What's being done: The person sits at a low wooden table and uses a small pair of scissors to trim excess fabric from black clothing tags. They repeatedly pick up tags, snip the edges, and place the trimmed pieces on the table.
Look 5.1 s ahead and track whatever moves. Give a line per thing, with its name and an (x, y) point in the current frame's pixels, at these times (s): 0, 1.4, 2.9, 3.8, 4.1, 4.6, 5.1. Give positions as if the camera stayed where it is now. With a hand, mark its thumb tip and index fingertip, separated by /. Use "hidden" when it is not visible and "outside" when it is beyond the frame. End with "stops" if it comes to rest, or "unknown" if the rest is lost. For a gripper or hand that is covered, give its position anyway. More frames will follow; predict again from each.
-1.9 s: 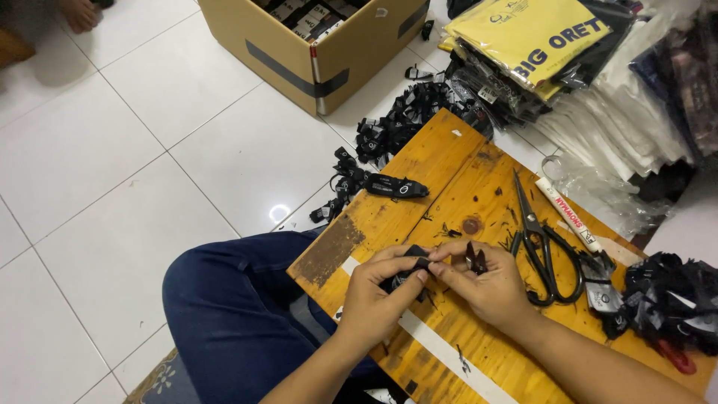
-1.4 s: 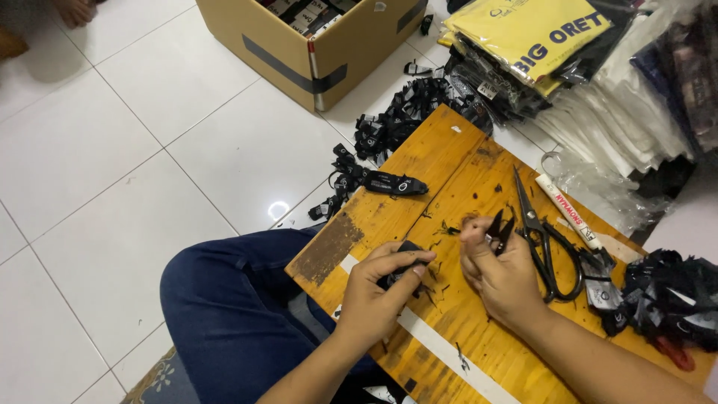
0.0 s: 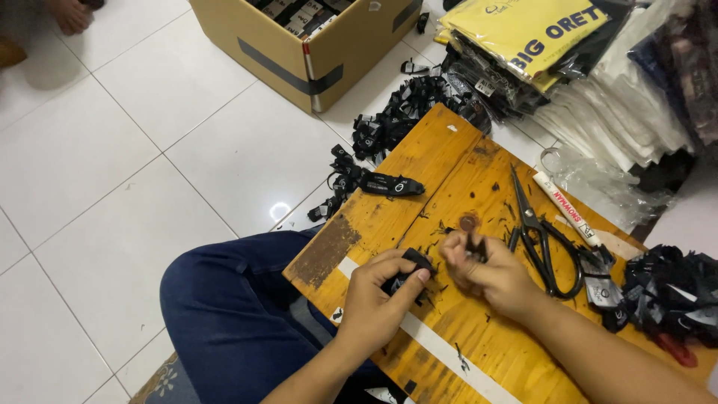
bunch of black clothing tags: (408, 276) (396, 263) (403, 264) (409, 275) (411, 272) (411, 277) (410, 280)
small dark thread snips: (475, 249) (436, 269) (462, 270) (468, 256) (466, 261) stops
left hand: (427, 272)/(427, 280) (415, 265)/(418, 265) (412, 264)/(424, 267) (416, 269)/(404, 226) (406, 259)/(411, 234) (399, 254)/(414, 248) (424, 274)/(420, 262)
right hand: (450, 252)/(461, 271) (438, 253)/(449, 295) (421, 277)/(425, 261) (423, 265)/(429, 257) (426, 267)/(429, 261) (423, 261)/(427, 260) (432, 272)/(433, 268)

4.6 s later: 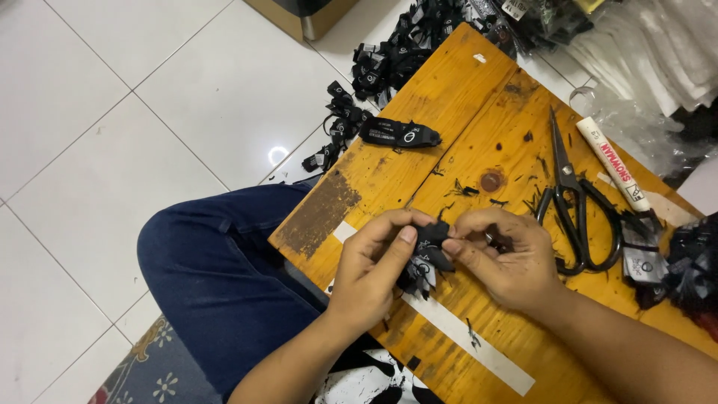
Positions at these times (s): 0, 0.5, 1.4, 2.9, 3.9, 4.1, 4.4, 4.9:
small dark thread snips: (497, 241) (497, 238) (457, 238) (489, 248) (498, 254) (500, 255) (495, 256) (495, 262)
left hand: (412, 228)/(430, 220) (443, 255)/(438, 239) (439, 247)/(445, 244) (429, 241)/(443, 227) (432, 248)/(438, 233) (430, 244)/(438, 239) (416, 235)/(429, 240) (410, 239)/(427, 242)
right hand: (441, 236)/(446, 235) (452, 250)/(453, 245) (462, 221)/(463, 270) (433, 253)/(437, 229) (440, 246)/(448, 230) (441, 249)/(449, 236) (441, 249)/(448, 241) (446, 256)/(449, 249)

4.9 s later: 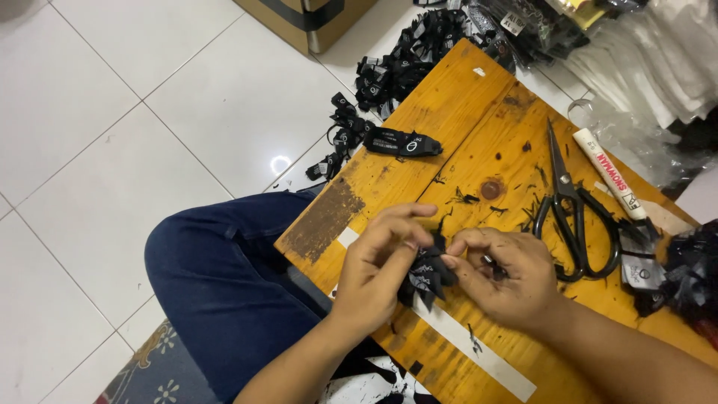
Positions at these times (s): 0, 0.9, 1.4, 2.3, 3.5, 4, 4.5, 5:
bunch of black clothing tags: (425, 270) (419, 260) (412, 256) stops
small dark thread snips: (494, 266) (485, 243) (457, 246) (452, 248) stops
left hand: (412, 244)/(428, 247) (434, 251)/(441, 251) (433, 244)/(438, 236) (428, 244)/(423, 238) stops
right hand: (447, 261)/(449, 254) (509, 221)/(458, 259) (462, 230)/(468, 280) (456, 235)/(466, 287) stops

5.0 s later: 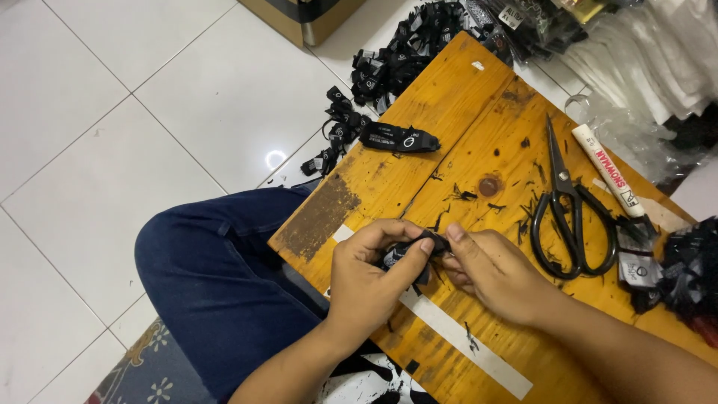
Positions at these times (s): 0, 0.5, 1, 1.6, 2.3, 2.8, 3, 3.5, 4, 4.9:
bunch of black clothing tags: (409, 254) (411, 256) (414, 260) (414, 261) (414, 253) (422, 245) (423, 247) (427, 252) (418, 262) (413, 256)
small dark thread snips: (448, 248) (449, 249) (450, 251) (449, 252) (493, 244) (466, 298) (500, 248) (503, 240) (472, 229) (449, 250)
left hand: (428, 244)/(424, 237) (430, 247)/(425, 238) (438, 252)/(435, 249) (438, 253)/(433, 248) (425, 246)/(427, 241) (419, 243)/(423, 209) (426, 250)/(413, 196) (434, 252)/(428, 239) (431, 251)/(440, 255) (427, 241)/(436, 237)
right hand: (449, 229)/(466, 280) (447, 229)/(470, 282) (447, 231)/(471, 288) (447, 232)/(470, 287) (442, 254)/(448, 236) (419, 292)/(421, 284) (448, 254)/(455, 241) (448, 241)/(452, 237) (481, 233)/(446, 249) (452, 222)/(465, 285)

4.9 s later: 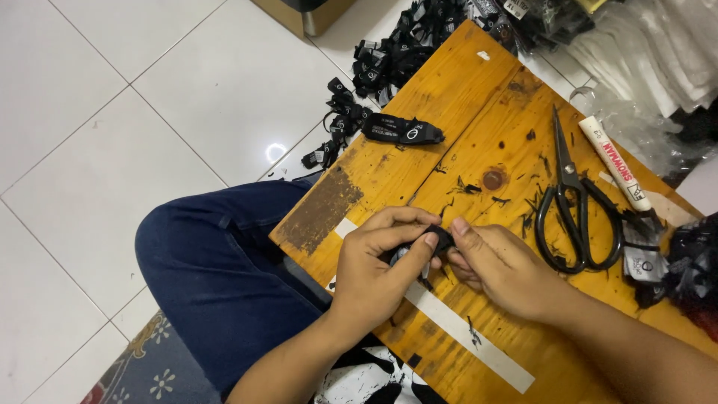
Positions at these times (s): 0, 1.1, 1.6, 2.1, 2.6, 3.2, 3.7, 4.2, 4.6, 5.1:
bunch of black clothing tags: (417, 250) (418, 249) (420, 249) (419, 251) (420, 251) (420, 251) (411, 244) (429, 250) (428, 247) (432, 257)
small dark thread snips: (453, 244) (453, 243) (454, 243) (453, 244) (454, 241) (454, 242) (451, 235) (503, 250) (493, 259) (504, 231)
left hand: (432, 235)/(441, 230) (437, 238)/(445, 255) (439, 239)/(445, 256) (438, 240)/(446, 255) (438, 240)/(446, 255) (438, 240)/(446, 255) (435, 239)/(434, 233) (423, 249)/(444, 230) (427, 240)/(418, 190) (432, 237)/(439, 219)
right hand: (457, 215)/(470, 279) (453, 222)/(468, 277) (452, 221)/(466, 277) (451, 222)/(459, 282) (451, 222)/(465, 278) (450, 220)/(458, 281) (456, 223)/(473, 274) (448, 250)/(450, 237) (451, 264)/(452, 270) (452, 239)/(452, 236)

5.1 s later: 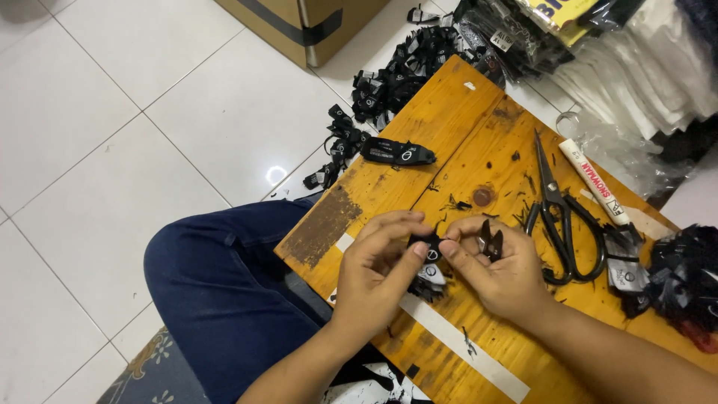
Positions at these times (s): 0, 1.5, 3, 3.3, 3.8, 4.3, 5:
bunch of black clothing tags: (425, 266) (399, 257) (400, 255) (402, 258) (422, 264) (424, 261) (431, 280)
small dark thread snips: (490, 241) (437, 251) (437, 247) (454, 238) (485, 284) (492, 241) (495, 247)
left hand: (424, 247)/(430, 231) (422, 246)/(422, 244) (423, 245)/(427, 247) (419, 242)/(422, 252) (418, 245)/(440, 235) (427, 254)/(416, 206) (440, 264)/(447, 252)
right hand: (443, 249)/(443, 247) (441, 245)/(453, 288) (440, 242)/(455, 288) (462, 227)/(457, 273) (436, 283)/(431, 278) (439, 250)/(447, 238) (447, 256)/(451, 254)

